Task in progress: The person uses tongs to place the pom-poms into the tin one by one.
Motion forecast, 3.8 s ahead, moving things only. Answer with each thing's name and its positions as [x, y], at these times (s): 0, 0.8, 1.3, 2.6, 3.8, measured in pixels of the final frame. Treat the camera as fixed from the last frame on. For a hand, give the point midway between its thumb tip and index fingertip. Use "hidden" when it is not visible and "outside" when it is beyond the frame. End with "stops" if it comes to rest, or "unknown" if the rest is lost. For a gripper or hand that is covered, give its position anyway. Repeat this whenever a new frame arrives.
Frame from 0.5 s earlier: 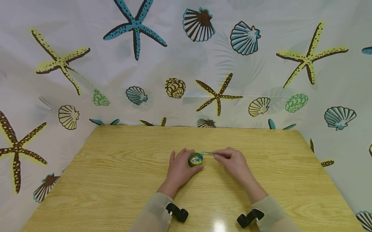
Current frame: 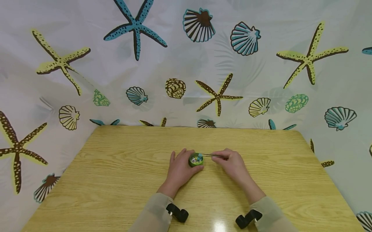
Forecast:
metal tweezers: [213, 155] [213, 156] [216, 155] [244, 152] [245, 155]
right hand: [199, 152] [199, 152] [203, 151] [228, 148] [229, 152]

